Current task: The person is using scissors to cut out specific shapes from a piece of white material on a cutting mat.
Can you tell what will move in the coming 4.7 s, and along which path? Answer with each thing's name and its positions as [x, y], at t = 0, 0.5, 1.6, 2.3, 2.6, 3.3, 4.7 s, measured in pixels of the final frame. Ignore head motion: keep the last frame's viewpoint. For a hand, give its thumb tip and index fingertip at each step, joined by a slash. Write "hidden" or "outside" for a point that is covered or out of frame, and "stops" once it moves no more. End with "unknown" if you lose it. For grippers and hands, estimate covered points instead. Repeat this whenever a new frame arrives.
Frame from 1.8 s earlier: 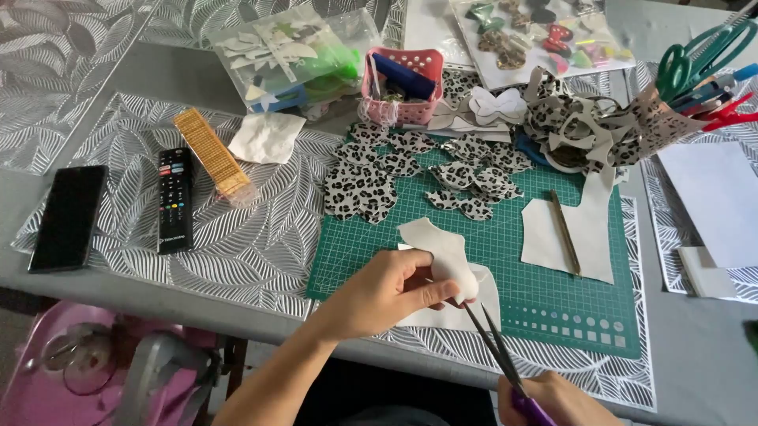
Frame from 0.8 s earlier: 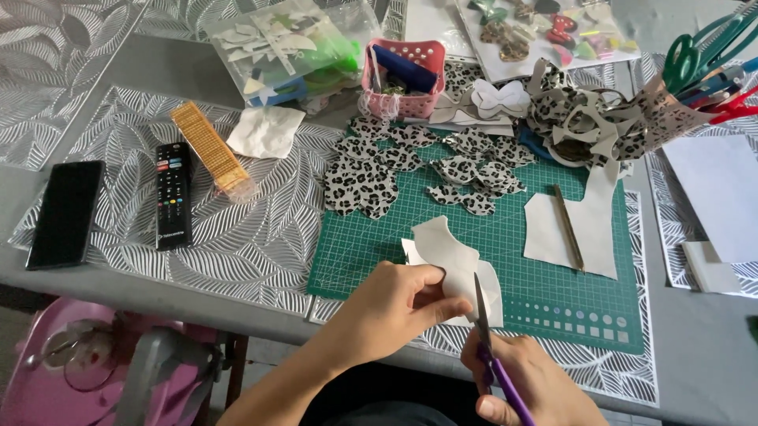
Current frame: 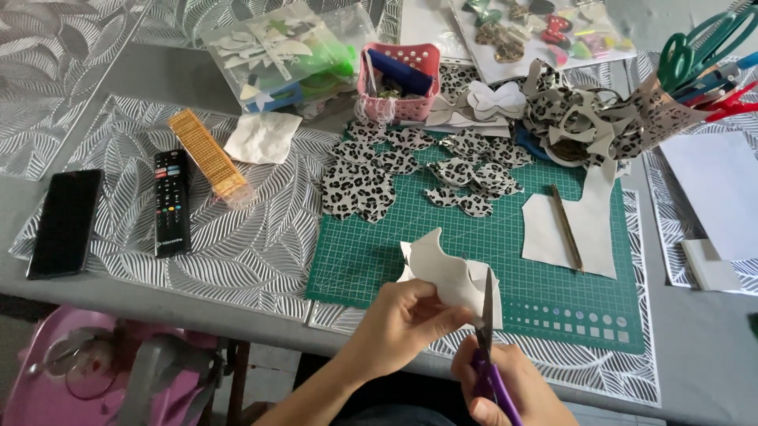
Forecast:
small white-backed leopard fabric piece: [448, 272] [443, 282] [444, 283] [443, 280] [447, 285] [450, 285] [462, 294]
left hand: [470, 323]/[473, 312] [468, 320]/[472, 329] [464, 318]/[468, 316] [463, 319]/[461, 328] [470, 322]/[457, 336] [468, 327]/[461, 333] [464, 331]/[479, 264]
right hand: [470, 405]/[471, 395] [466, 401]/[454, 387] [470, 410]/[467, 395] [469, 409]/[480, 402] [472, 412]/[475, 400] [469, 414]/[486, 406] [477, 413]/[486, 401]

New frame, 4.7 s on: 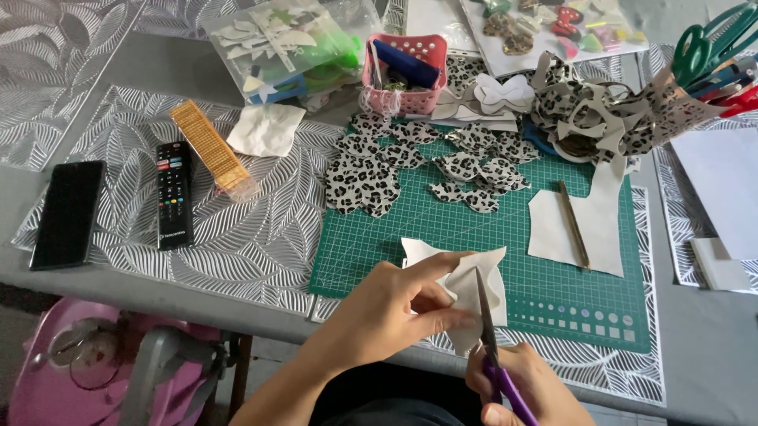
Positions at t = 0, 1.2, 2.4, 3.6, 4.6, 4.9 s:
purple-handled scissors: [490, 348] [487, 349] [480, 355] [490, 365] [491, 352] [489, 358]
left hand: [471, 328]/[487, 260] [461, 336]/[488, 260] [467, 312]/[467, 305] [476, 307]/[475, 303] [477, 307]/[469, 313] [473, 301]/[458, 314]
right hand: [483, 410]/[491, 398] [477, 410]/[491, 401] [454, 399]/[477, 394] [458, 397]/[468, 385] [471, 393]/[462, 379] [461, 390]/[469, 386]

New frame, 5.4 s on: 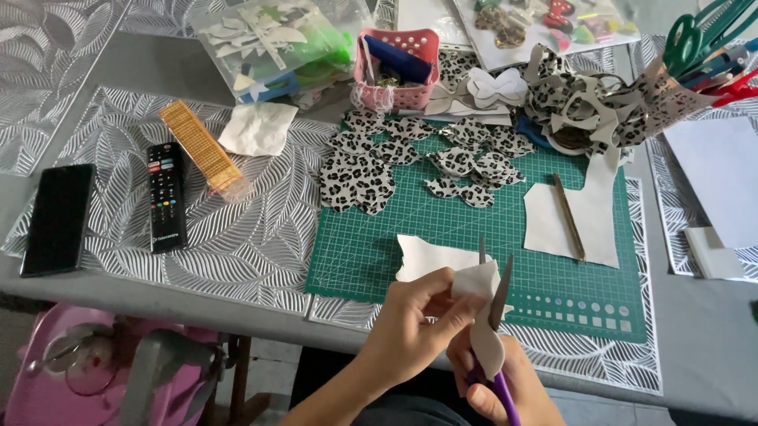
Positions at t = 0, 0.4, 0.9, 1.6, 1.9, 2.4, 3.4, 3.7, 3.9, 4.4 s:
purple-handled scissors: [493, 343] [491, 343] [492, 344] [492, 343] [493, 345] [495, 346] [480, 338] [477, 338] [476, 337] [570, 309]
small white-backed leopard fabric piece: [477, 292] [473, 296] [475, 302] [476, 305] [475, 309] [470, 317] [472, 315] [469, 316] [468, 316] [461, 286]
left hand: [481, 305]/[467, 315] [476, 306]/[474, 314] [479, 308]/[453, 329] [479, 312]/[479, 323] [479, 318]/[476, 326] [476, 323]/[461, 341] [474, 302]/[477, 309] [472, 307]/[475, 313] [471, 304]/[474, 311] [454, 275]/[459, 278]
right hand: [470, 390]/[469, 376] [466, 393]/[475, 389] [476, 398]/[463, 392] [483, 405]/[480, 390] [480, 408]/[485, 394] [481, 412]/[501, 400] [454, 384]/[466, 384] [454, 389]/[463, 384] [450, 380]/[461, 380] [485, 323]/[521, 329]

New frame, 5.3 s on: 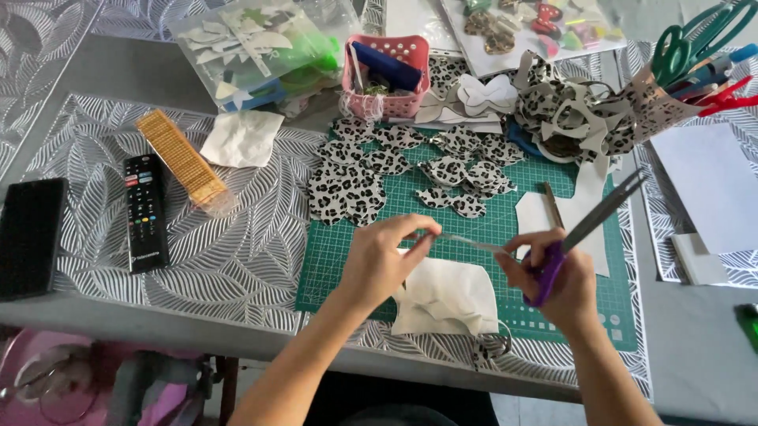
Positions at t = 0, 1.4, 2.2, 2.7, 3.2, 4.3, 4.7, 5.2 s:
purple-handled scissors: [566, 245] [514, 261] [490, 320] [588, 216] [622, 162] [491, 374] [472, 362] [471, 364]
small white-backed leopard fabric piece: [462, 241] [449, 197] stops
larger white-backed leopard fabric sheet: [447, 293] [437, 289] [314, 258] [266, 351] [393, 297] [430, 275] [421, 293] [420, 301]
thin white fabric offcut: [459, 322] [459, 322] [459, 322] [481, 262] hidden hidden hidden hidden
left hand: [434, 236]/[436, 229] [388, 299]/[364, 306] [325, 276]/[322, 263] [288, 379]/[284, 365] [413, 319]/[409, 306] [446, 312]/[412, 309] [447, 328]/[393, 319] [449, 332]/[385, 321]
right hand: [505, 260]/[535, 263] [486, 287]/[507, 287] [467, 344]/[467, 321] [591, 208]/[565, 218] [585, 173]/[595, 161] outside/[485, 410] outside/[459, 396] outside/[455, 398]

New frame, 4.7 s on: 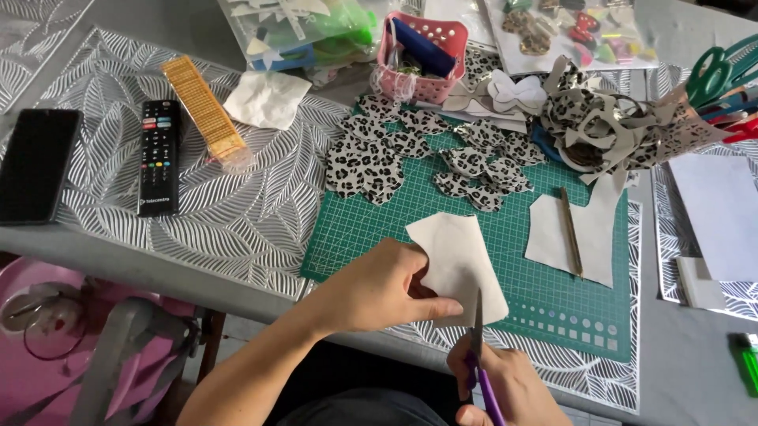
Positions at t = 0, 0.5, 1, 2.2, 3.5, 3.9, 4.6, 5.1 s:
larger white-backed leopard fabric sheet: [457, 266] [460, 270] [460, 270] [453, 277] [456, 288] [455, 291] [462, 299] [461, 304]
left hand: [456, 316]/[404, 300] [458, 320]/[396, 300] [458, 323]/[398, 305] [462, 325]/[447, 298] [465, 331]/[454, 301] [460, 333]/[436, 317] [458, 336]/[402, 328] [460, 346]/[388, 323]
right hand: [462, 414]/[457, 386] [457, 416]/[453, 387] [452, 409]/[465, 393] [457, 409]/[452, 387] [463, 414]/[462, 393] [463, 416]/[469, 401] [480, 419]/[471, 407] [475, 423]/[494, 415]

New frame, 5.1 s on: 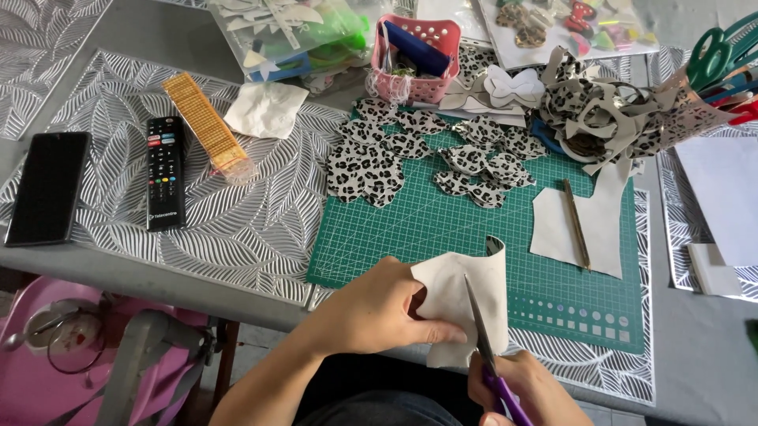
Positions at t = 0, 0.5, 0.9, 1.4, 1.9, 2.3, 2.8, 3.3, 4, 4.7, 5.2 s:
larger white-backed leopard fabric sheet: [462, 301] [468, 301] [469, 301] [477, 298] [473, 297] [467, 301] [468, 295] [469, 288] [476, 309] [477, 306] [489, 301]
left hand: [463, 342]/[390, 322] [469, 331]/[496, 260] [471, 333]/[507, 262] [472, 331]/[501, 244] [469, 335]/[503, 244] [465, 337]/[503, 248] [476, 326]/[486, 271] [467, 306]/[456, 310] [470, 322]/[450, 331] [474, 317]/[476, 315] [469, 299]/[462, 306]
right hand: [479, 417]/[501, 409] [488, 417]/[488, 401] [491, 411]/[492, 404] [492, 410]/[503, 403] [487, 410]/[505, 405] [478, 412]/[504, 407] [475, 413]/[505, 408] [452, 391]/[480, 402] [453, 395]/[455, 390] [451, 387]/[475, 397] [458, 363]/[458, 380]

